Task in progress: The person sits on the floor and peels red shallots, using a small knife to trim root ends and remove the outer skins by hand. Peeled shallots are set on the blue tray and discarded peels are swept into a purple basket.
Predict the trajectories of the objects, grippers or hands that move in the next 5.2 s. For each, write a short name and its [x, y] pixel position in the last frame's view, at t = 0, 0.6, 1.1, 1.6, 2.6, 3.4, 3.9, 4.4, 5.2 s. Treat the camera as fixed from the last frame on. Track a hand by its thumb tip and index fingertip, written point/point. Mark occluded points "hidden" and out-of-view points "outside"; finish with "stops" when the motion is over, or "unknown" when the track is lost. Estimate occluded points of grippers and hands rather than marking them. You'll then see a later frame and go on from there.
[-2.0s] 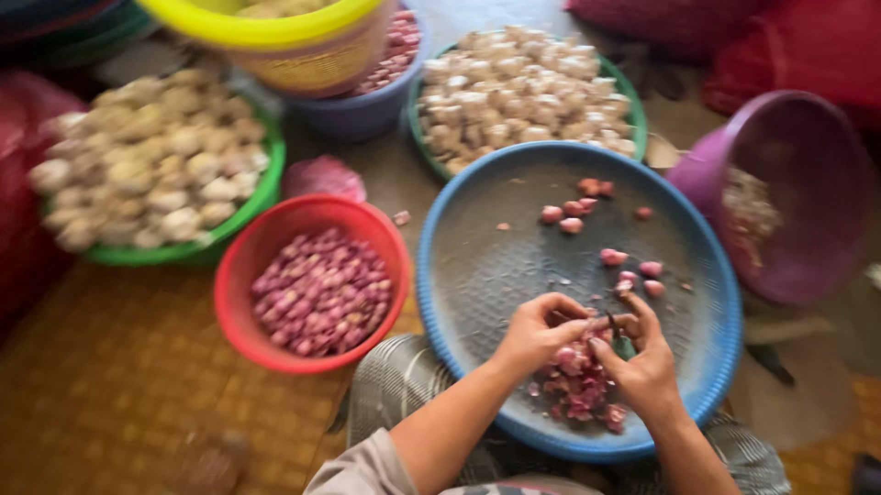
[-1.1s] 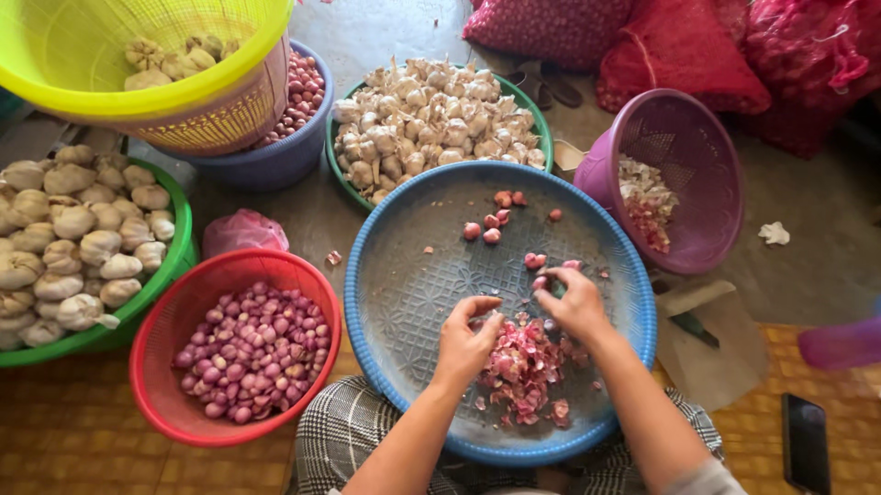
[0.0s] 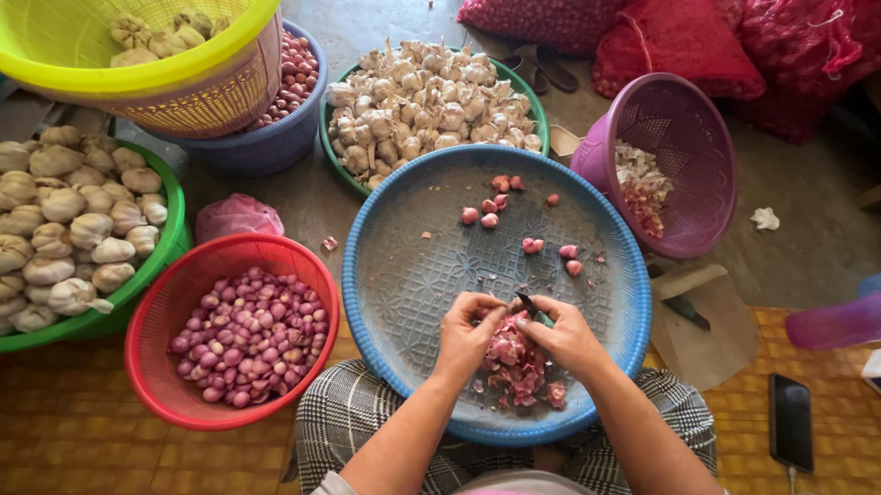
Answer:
small green-handled knife: [537, 312] [540, 342] [539, 341] hidden hidden hidden hidden [538, 314] hidden
red shallot: [485, 315] [476, 315] [481, 308] [496, 306] [502, 319] [496, 315] [505, 322] stops
left hand: [501, 307]/[498, 304] [502, 309]/[496, 297] [483, 304]/[489, 289] [494, 307]/[495, 296] [502, 321]/[499, 314] [497, 321]/[495, 303] [504, 328]/[504, 320] [501, 333]/[514, 319] [499, 326]/[502, 317]
right hand: [519, 322]/[510, 306] [532, 311]/[513, 306] [535, 314]/[515, 303] [516, 326]/[509, 303] [511, 327]/[509, 315] [532, 324]/[518, 307] [519, 325]/[513, 318] [542, 306]/[534, 304] [530, 330]/[516, 318]

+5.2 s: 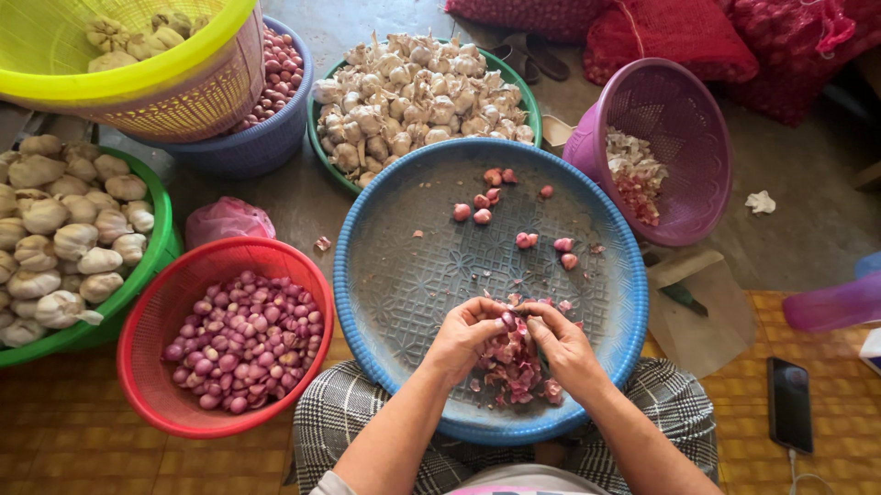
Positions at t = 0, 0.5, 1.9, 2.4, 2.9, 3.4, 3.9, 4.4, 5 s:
right hand: [532, 323]/[518, 311] [547, 310]/[536, 298] [534, 323]/[537, 293] [517, 326]/[514, 308] [529, 319]/[517, 317] [541, 318]/[530, 303] [530, 320]/[516, 307] stops

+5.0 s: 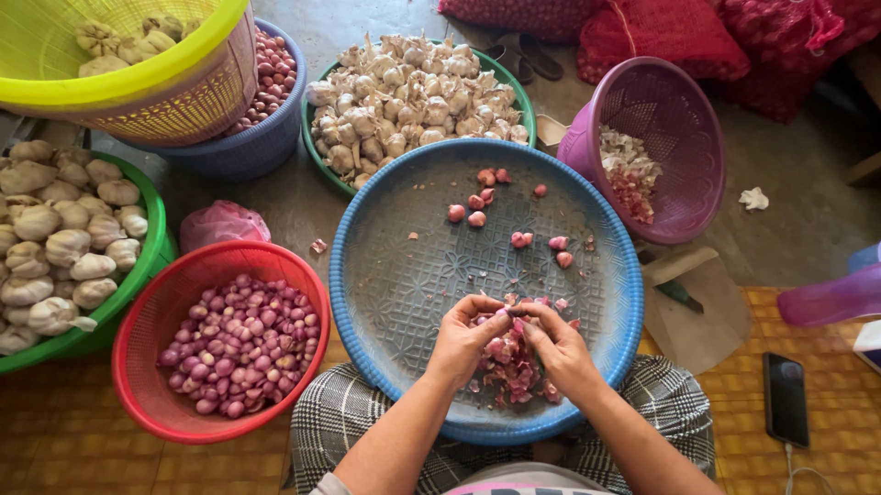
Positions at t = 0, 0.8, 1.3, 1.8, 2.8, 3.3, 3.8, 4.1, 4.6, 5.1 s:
small green-handled knife: hidden hidden [537, 329] [505, 314] [531, 200] [522, 295] [526, 341] [523, 337] [518, 331] [518, 328]
small red shallot: [540, 190] [540, 190] [540, 190] [540, 190] [504, 261] [486, 298] [496, 305] [495, 311] [493, 318] [497, 325]
left hand: [500, 318]/[499, 308] [499, 320]/[495, 301] [483, 310]/[490, 299] [357, 295]/[319, 264] [490, 360]/[493, 351] [470, 291]/[474, 290] [486, 304]/[482, 293] [493, 316]/[490, 302] [496, 324]/[489, 310] [499, 333]/[495, 308]
right hand: [526, 327]/[513, 311] [532, 316]/[521, 303] [532, 321]/[531, 299] [489, 328]/[484, 302] [519, 186]/[527, 177] [499, 302]/[491, 261] [522, 319]/[508, 297] [520, 324]/[508, 301] [511, 333]/[505, 309] [514, 331]/[505, 322]

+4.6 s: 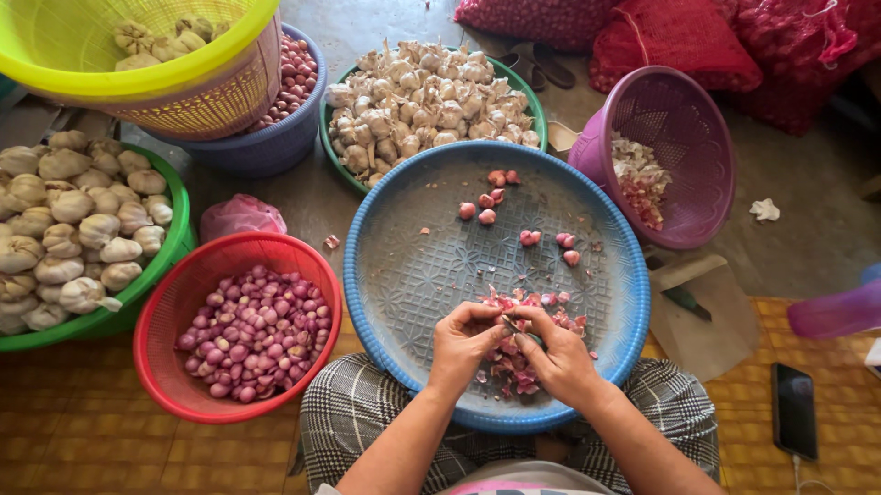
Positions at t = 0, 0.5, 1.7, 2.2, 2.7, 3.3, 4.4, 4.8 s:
small green-handled knife: [526, 334] [525, 331] hidden hidden hidden hidden hidden [540, 363]
right hand: [518, 336]/[514, 312] [521, 335]/[513, 325] [522, 333]/[514, 319] [536, 316]/[526, 303] [533, 327]/[519, 313] [521, 340]/[513, 317] [534, 337]/[523, 313] [531, 333]/[517, 315]

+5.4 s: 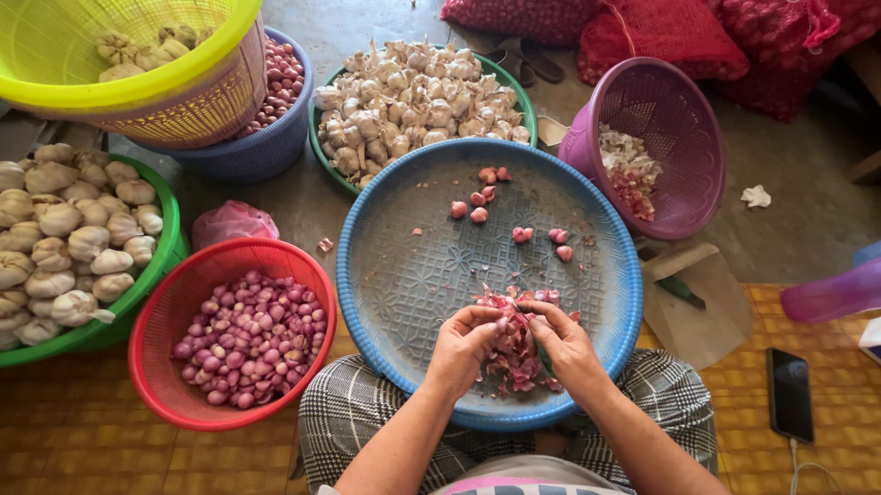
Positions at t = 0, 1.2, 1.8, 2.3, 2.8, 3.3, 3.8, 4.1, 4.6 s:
small green-handled knife: [542, 357] [537, 364] hidden hidden hidden [542, 319] [580, 271] [570, 258] hidden
small red shallot: [501, 323] [504, 324] [504, 327] [502, 323] [502, 324] [478, 315] hidden hidden hidden
red shallot: [563, 252] [563, 252] [563, 252] [563, 252] [563, 252] [563, 252] [563, 252] [556, 257] [483, 294]
left hand: [497, 325]/[500, 314] [493, 321]/[493, 318] [496, 322]/[496, 321] [496, 323]/[498, 317] [501, 332]/[495, 316] [482, 316]/[476, 306] [445, 275]/[435, 261] [488, 299]/[483, 287] [487, 297]/[485, 281]
right hand: [535, 322]/[520, 307] [526, 327]/[513, 311] [524, 335]/[513, 315] [523, 331]/[510, 311] [532, 317]/[527, 296] [520, 321]/[523, 287] [553, 256]/[560, 239] [535, 247]/[550, 235] [512, 304]/[501, 283]

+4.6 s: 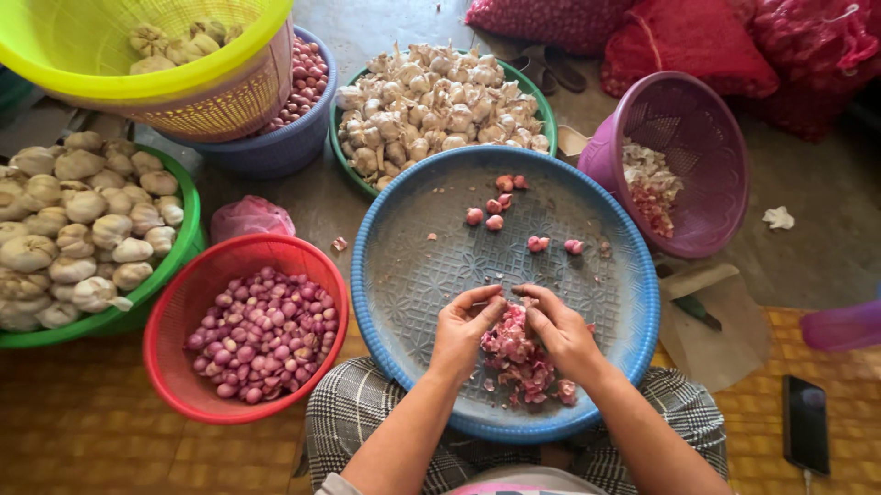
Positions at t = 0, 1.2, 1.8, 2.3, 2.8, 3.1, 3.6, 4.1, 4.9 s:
red shallot: [496, 300] [509, 312] [502, 311] [502, 311] [490, 319] [490, 328] stops
left hand: [499, 304]/[499, 287] [513, 316]/[509, 306] [497, 311]/[497, 295] [504, 313]/[498, 304] [498, 320]/[488, 310] [497, 330]/[491, 314] [496, 328]/[495, 310] [496, 333]/[493, 316] [496, 331]/[490, 321]
right hand: [525, 313]/[515, 290] [523, 318]/[520, 306] [537, 295]/[528, 294] [526, 324]/[517, 302] [507, 329]/[503, 311] [508, 328]/[501, 318] [520, 332]/[511, 322] [524, 334]/[510, 321] [523, 336]/[512, 315]

